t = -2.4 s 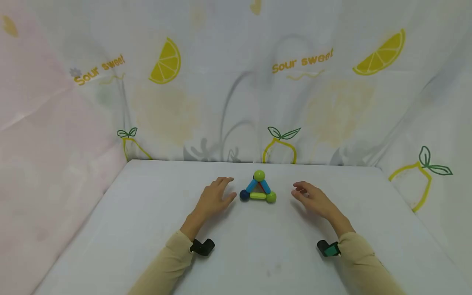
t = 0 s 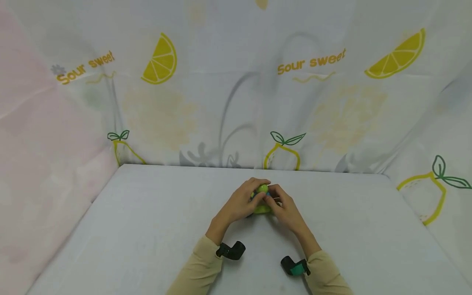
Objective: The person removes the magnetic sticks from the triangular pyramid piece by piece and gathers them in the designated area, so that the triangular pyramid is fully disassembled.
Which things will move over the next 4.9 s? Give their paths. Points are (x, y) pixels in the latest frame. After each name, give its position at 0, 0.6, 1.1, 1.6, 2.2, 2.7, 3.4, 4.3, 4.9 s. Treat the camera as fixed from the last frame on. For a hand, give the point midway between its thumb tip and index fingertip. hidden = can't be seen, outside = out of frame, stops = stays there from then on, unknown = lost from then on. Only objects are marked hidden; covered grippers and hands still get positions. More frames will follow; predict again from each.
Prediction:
green magnetic ball: (263, 188) (260, 187) (256, 187) (246, 184) (236, 190) (234, 198) (241, 201) (255, 209) (259, 211)
blue magnetic stick: (255, 197) (253, 200) (252, 203) (248, 199) (246, 202) (246, 206) (253, 210) (267, 217) (271, 220)
blue magnetic stick: (268, 195) (269, 195) (277, 196) (281, 197) (291, 196) (294, 205) hidden (327, 218) (327, 218)
lime magnetic stick: hidden hidden hidden (253, 187) (248, 189) (247, 194) (253, 196) (264, 205) (268, 207)
navy magnetic ball: hidden (250, 215) (249, 214) (248, 213) (257, 212) (258, 213) (266, 217) (281, 226) (286, 230)
red magnetic stick: hidden (263, 197) (266, 198) (265, 198) (270, 196) (270, 197) (276, 198) (291, 205) (303, 210)
lime magnetic stick: hidden hidden hidden (253, 199) (258, 199) (258, 200) (265, 202) hidden hidden
lime magnetic stick: (262, 210) (263, 210) (263, 210) (262, 210) (270, 208) (271, 208) (279, 210) hidden hidden
green magnetic ball: hidden hidden (277, 210) (275, 208) (282, 204) (283, 204) (290, 205) (312, 216) (312, 216)
left hand: (265, 189) (261, 187) (257, 185) (246, 183) (233, 190) (230, 197) (241, 203) (256, 211) (259, 214)
right hand: (260, 194) (263, 193) (272, 190) (279, 189) (291, 188) (295, 201) (287, 195) (262, 206) (262, 209)

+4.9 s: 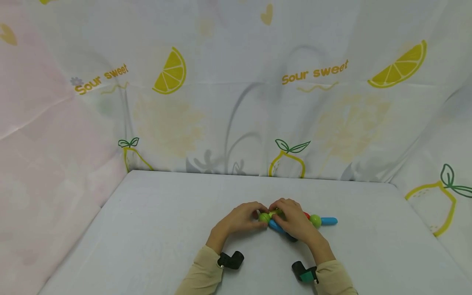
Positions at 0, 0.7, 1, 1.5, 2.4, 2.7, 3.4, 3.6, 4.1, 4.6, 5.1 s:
green magnetic ball: (264, 218) (264, 217) (263, 221) (263, 221) (263, 221) (263, 221) (264, 221) (263, 221) (263, 222) (259, 211) (256, 204)
left hand: (264, 221) (264, 221) (263, 224) (263, 224) (262, 225) (262, 225) (262, 225) (263, 225) (262, 224) (258, 212) (254, 204)
right hand: (267, 215) (267, 215) (268, 213) (269, 211) (269, 211) (268, 218) (265, 226) (266, 226) (266, 227) (263, 229) (260, 231)

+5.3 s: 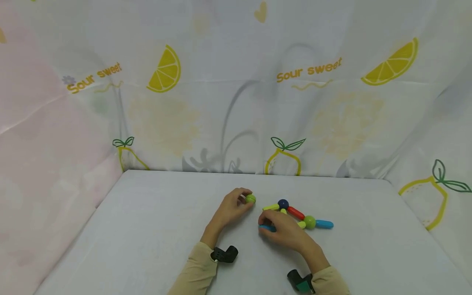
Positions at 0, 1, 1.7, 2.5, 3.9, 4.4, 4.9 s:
left hand: (248, 199) (242, 193) (241, 192) (257, 211) (267, 235) (266, 235) (259, 233)
right hand: (256, 229) (253, 235) (257, 231) (273, 233) stops

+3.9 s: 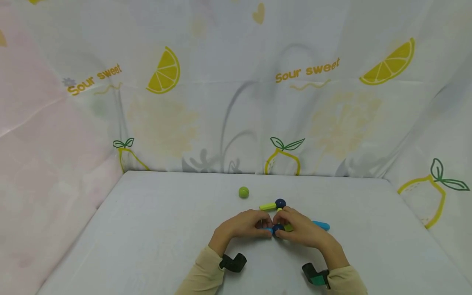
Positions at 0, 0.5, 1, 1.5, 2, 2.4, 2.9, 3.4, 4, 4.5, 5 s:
blue magnetic stick: (268, 230) (267, 231) (258, 228) (242, 216) (231, 208) (223, 203) (217, 202) stops
left hand: (267, 234) (266, 234) (258, 233) (244, 220) (233, 211) (224, 206) (219, 203) (218, 204) (219, 198) (237, 201) (260, 215)
right hand: (271, 231) (270, 232) (270, 232) (270, 232) (270, 232) (270, 231) (269, 231) (270, 231) (275, 216) (284, 213) (281, 213)

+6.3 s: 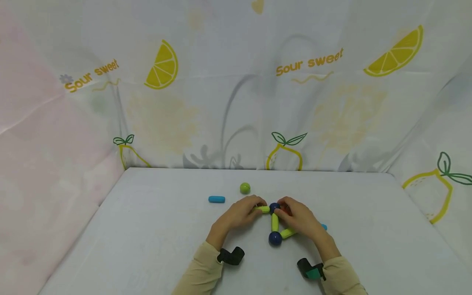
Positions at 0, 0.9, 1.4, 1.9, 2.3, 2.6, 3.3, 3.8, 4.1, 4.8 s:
lime magnetic stick: (263, 210) (260, 212) (251, 209) (226, 197) (215, 197) stops
left hand: (260, 210) (261, 213) (250, 212) (227, 200) (215, 200) (215, 203) (216, 202) (216, 202) (226, 194) (272, 213)
right hand: (272, 209) (269, 212) (272, 210) (272, 211) (272, 211) (272, 211) (274, 211) (279, 217) stops

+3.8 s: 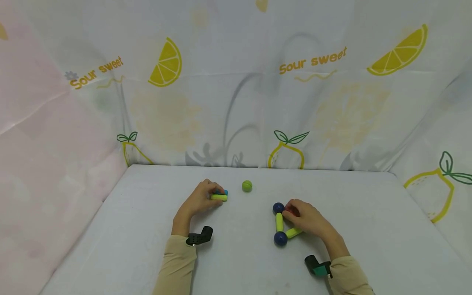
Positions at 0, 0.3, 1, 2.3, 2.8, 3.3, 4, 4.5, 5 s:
navy magnetic ball: (278, 208) (276, 209) (276, 209) (277, 210) (272, 208) (266, 208) (266, 206) (265, 205) (264, 202)
lime magnetic stick: (280, 222) (278, 223) (277, 223) (278, 224) (277, 222) (273, 222) (271, 219) (272, 216) (271, 220)
left hand: (218, 199) (228, 192) (274, 211) (274, 211) (270, 210) (265, 210) (264, 208) (264, 206) (264, 203)
right hand: (281, 215) (279, 214) (279, 215) (280, 215) (280, 212) (279, 210) (267, 216) (267, 218) (265, 222)

